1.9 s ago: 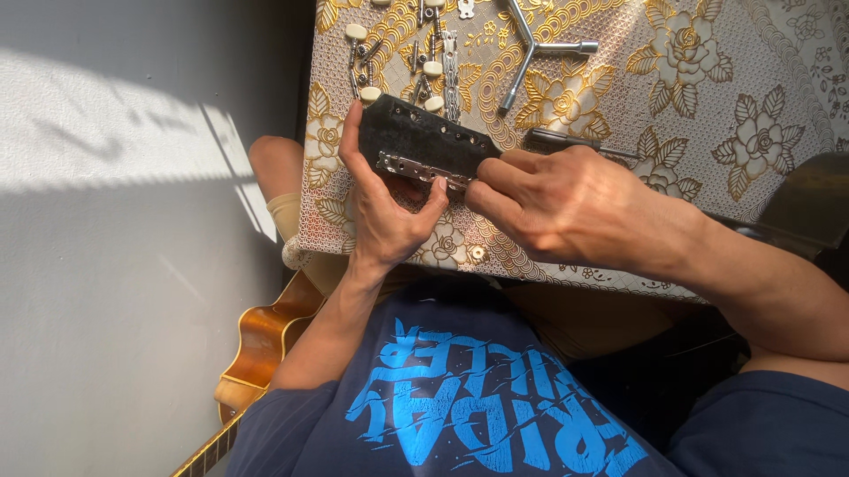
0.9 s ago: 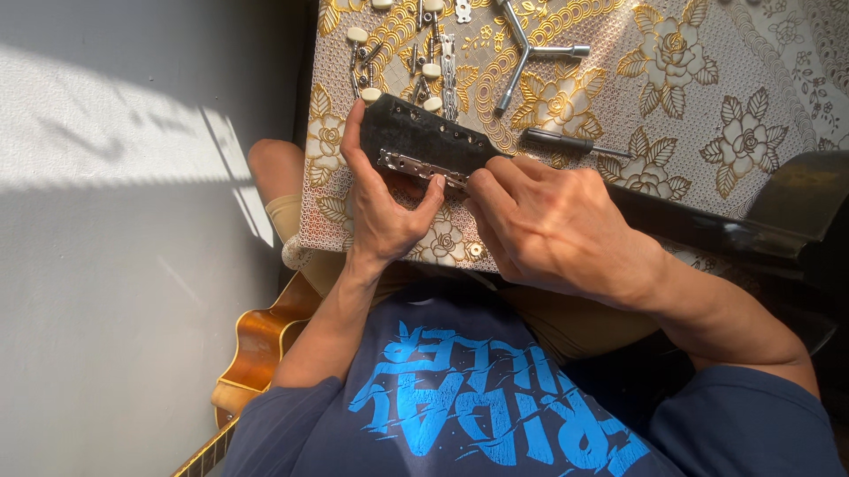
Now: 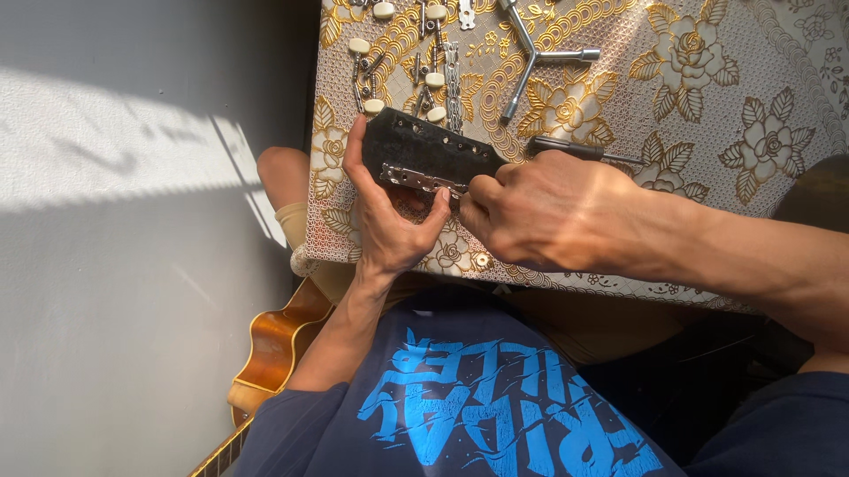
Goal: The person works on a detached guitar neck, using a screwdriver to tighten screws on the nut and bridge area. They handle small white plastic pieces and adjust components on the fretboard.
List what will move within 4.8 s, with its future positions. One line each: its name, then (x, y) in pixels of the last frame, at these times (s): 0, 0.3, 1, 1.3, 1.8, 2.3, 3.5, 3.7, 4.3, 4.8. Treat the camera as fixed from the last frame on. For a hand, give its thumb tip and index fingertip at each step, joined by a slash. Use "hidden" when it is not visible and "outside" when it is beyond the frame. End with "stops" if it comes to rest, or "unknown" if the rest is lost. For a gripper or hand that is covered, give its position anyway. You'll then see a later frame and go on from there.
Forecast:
black guitar: (494, 166) (647, 201) (581, 201) (586, 200) (578, 200) (577, 217) (588, 209) (591, 207) (686, 229) (629, 233)
thin red-handled screwdriver: (460, 193) (458, 192) (591, 172) (597, 158) (596, 160) (592, 198) (659, 179) (649, 178) (619, 192) (733, 220)
left hand: (444, 193)/(357, 122) (444, 190)/(356, 119) (439, 190)/(360, 117) (380, 169)/(344, 122) (360, 169)/(349, 140) (359, 198)/(345, 162) (360, 197)/(347, 174) (359, 192)/(348, 170) (360, 166)/(360, 145) (347, 190)/(348, 210)
right hand: (498, 220)/(482, 207) (487, 223)/(484, 205) (605, 173)/(589, 167) (615, 164)/(600, 159) (617, 166)/(599, 164) (605, 195)/(593, 187) (660, 190)/(649, 180) (654, 186)/(645, 181) (597, 193)/(595, 190) (710, 207)/(703, 201)

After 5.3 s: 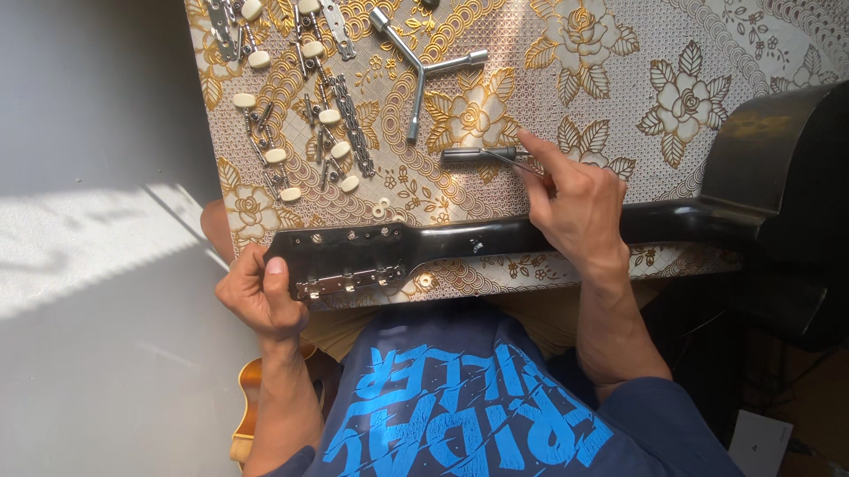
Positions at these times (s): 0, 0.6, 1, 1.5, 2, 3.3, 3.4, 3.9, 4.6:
black guitar: (524, 236) (529, 238) (515, 237) (498, 227) (504, 217) (499, 212) stops
thin red-handled screwdriver: (535, 172) (545, 147) (530, 185) (466, 219) (474, 211) stops
black-handled screwdriver: (488, 155) (502, 131) stops
left hand: (275, 263)/(282, 284) (278, 269)/(285, 293) (277, 267)/(282, 291) (270, 235)/(283, 262) (274, 210)/(284, 233) (314, 247)/(247, 195) (316, 253)/(246, 195) (312, 235)/(249, 194) (309, 235)/(252, 197)
right hand: (526, 163)/(525, 140) (534, 136)/(530, 133) (505, 184)/(499, 175) (444, 229)/(443, 204) (458, 231)/(464, 197) (451, 226)/(459, 191) stops

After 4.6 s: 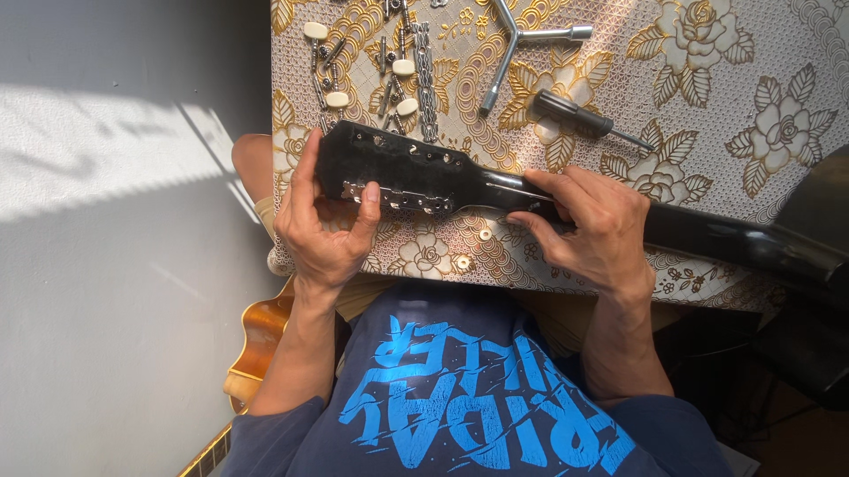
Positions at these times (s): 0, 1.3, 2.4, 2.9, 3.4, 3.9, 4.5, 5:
black guitar: (570, 207) (559, 213) (562, 213) (569, 216) (571, 208) (603, 225) stops
thin red-handled screwdriver: (544, 197) (541, 196) (551, 200) (632, 181) (528, 209) (350, 237) (337, 233) (331, 231)
left hand: (365, 192)/(314, 139) (345, 209)/(311, 136) (269, 134)/(269, 120) (271, 153)/(276, 148) (336, 207)/(312, 164) (339, 205)/(309, 160) stops
right hand: (514, 210)/(528, 177) (512, 214)/(528, 179) (526, 213)/(539, 186) (606, 183)/(613, 162) (511, 205)/(525, 205) (383, 242)/(364, 238) (363, 241)/(346, 235) (387, 229)/(339, 241)

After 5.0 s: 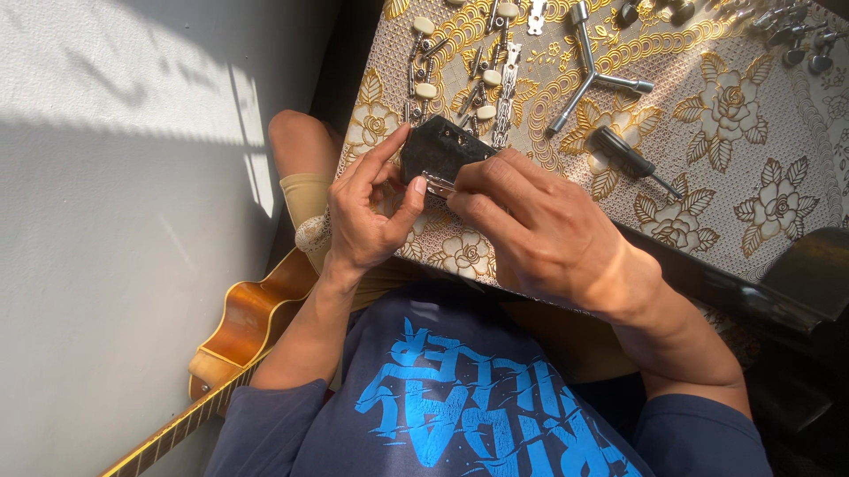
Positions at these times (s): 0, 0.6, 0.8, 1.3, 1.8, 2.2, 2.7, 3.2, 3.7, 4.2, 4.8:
black guitar: (643, 248) (503, 164) (505, 167) (702, 273) (677, 267) (681, 264) (664, 257) (662, 258) (586, 224) (606, 234) (606, 234)
thin red-handled screwdriver: (452, 189) (433, 191) (433, 191) (544, 220) (530, 222) (519, 218) (502, 215) (504, 215) (610, 214) (648, 199) (642, 200)
left hand: (420, 180)/(404, 128) (421, 182)/(403, 131) (420, 182)/(402, 131) (423, 176)/(434, 149) (425, 175)/(433, 150) (425, 175)/(435, 151) (426, 180)/(429, 144) (429, 180)/(431, 147) (424, 178)/(415, 125) (387, 120)/(383, 85) (430, 29)/(436, 15)
right hand: (508, 197)/(457, 200) (456, 210)/(461, 209) (450, 216)/(460, 218) (564, 226)/(554, 224) (546, 224)/(539, 224) (546, 219)/(551, 247) (539, 232)/(530, 244) (549, 228)/(535, 244) (608, 219)/(623, 211) (646, 203)/(653, 197) (641, 207)/(651, 201)

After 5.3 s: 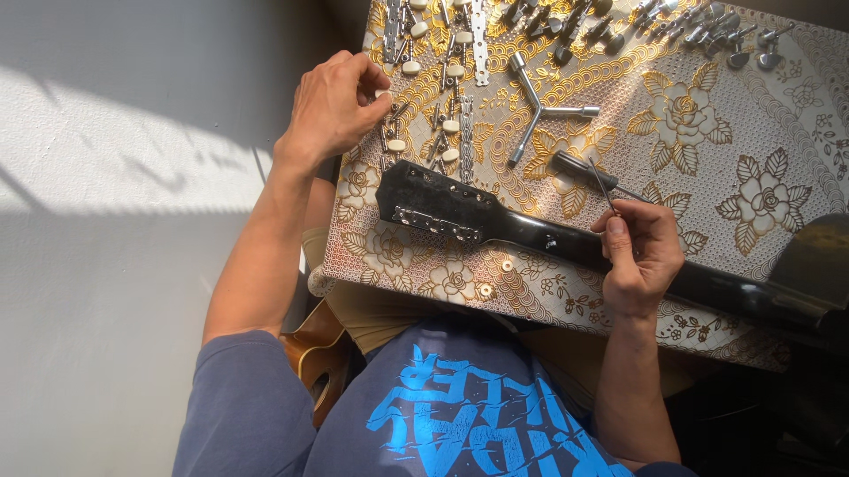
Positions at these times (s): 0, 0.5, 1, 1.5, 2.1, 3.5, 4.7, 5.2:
thin red-handled screwdriver: (614, 209) (618, 215) (617, 224) stops
tuning key with white button: (385, 97) (342, 121) (380, 232) (404, 237) (405, 232) (402, 234) hidden (402, 232)
left hand: (379, 96)/(381, 94) (352, 124)/(352, 99) (379, 242)/(364, 229) (407, 243)/(396, 240) (411, 235)/(398, 238) (411, 210)/(374, 184) (413, 211)/(370, 197) (426, 218)/(378, 160)
right hand: (614, 219)/(617, 209) (620, 228)/(614, 207) (614, 235)/(615, 226) (605, 227)/(610, 224) (602, 224)/(607, 223) stops

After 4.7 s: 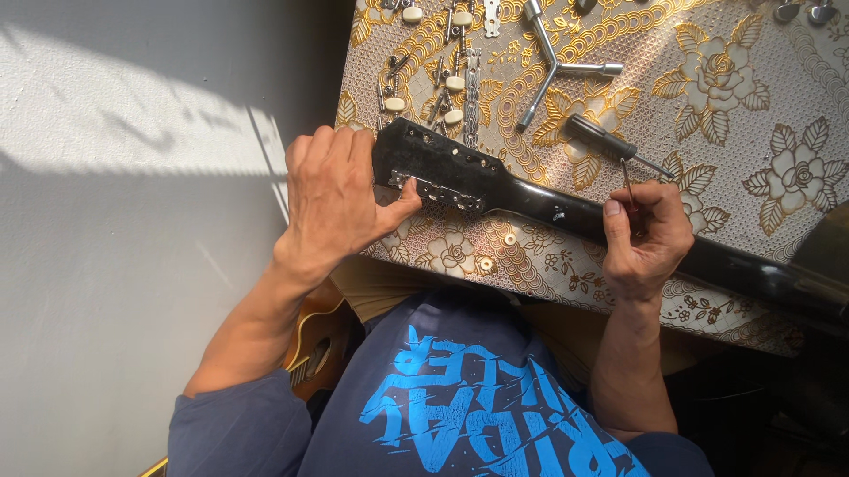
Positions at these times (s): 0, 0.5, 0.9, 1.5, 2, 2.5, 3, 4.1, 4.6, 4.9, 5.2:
thin red-handled screwdriver: (630, 199) (631, 197) (631, 197) (631, 196) (630, 197) (633, 201) (567, 222) (570, 239) (562, 239) stops
small metal tuner post: (399, 65) (399, 65) (399, 65) (399, 65) (399, 65) (372, 103) (344, 142) hidden hidden hidden hidden
left hand: (412, 178)/(365, 162) (425, 186)/(374, 120) (415, 181)/(378, 122) (411, 179)/(379, 129) (389, 62)/(388, 46) (406, 59)/(396, 60) (347, 155)/(345, 135) (400, 194)/(410, 199) (389, 199)/(398, 202) (401, 204)/(415, 205) (400, 207)/(410, 201)
right hand: (614, 200)/(618, 199) (614, 198)/(617, 197) (611, 190)/(614, 193) (612, 189)/(613, 191) (611, 196)/(616, 195) (612, 197)/(616, 195) (531, 230)/(547, 186) (542, 239)/(557, 194) (536, 242)/(549, 195) stops

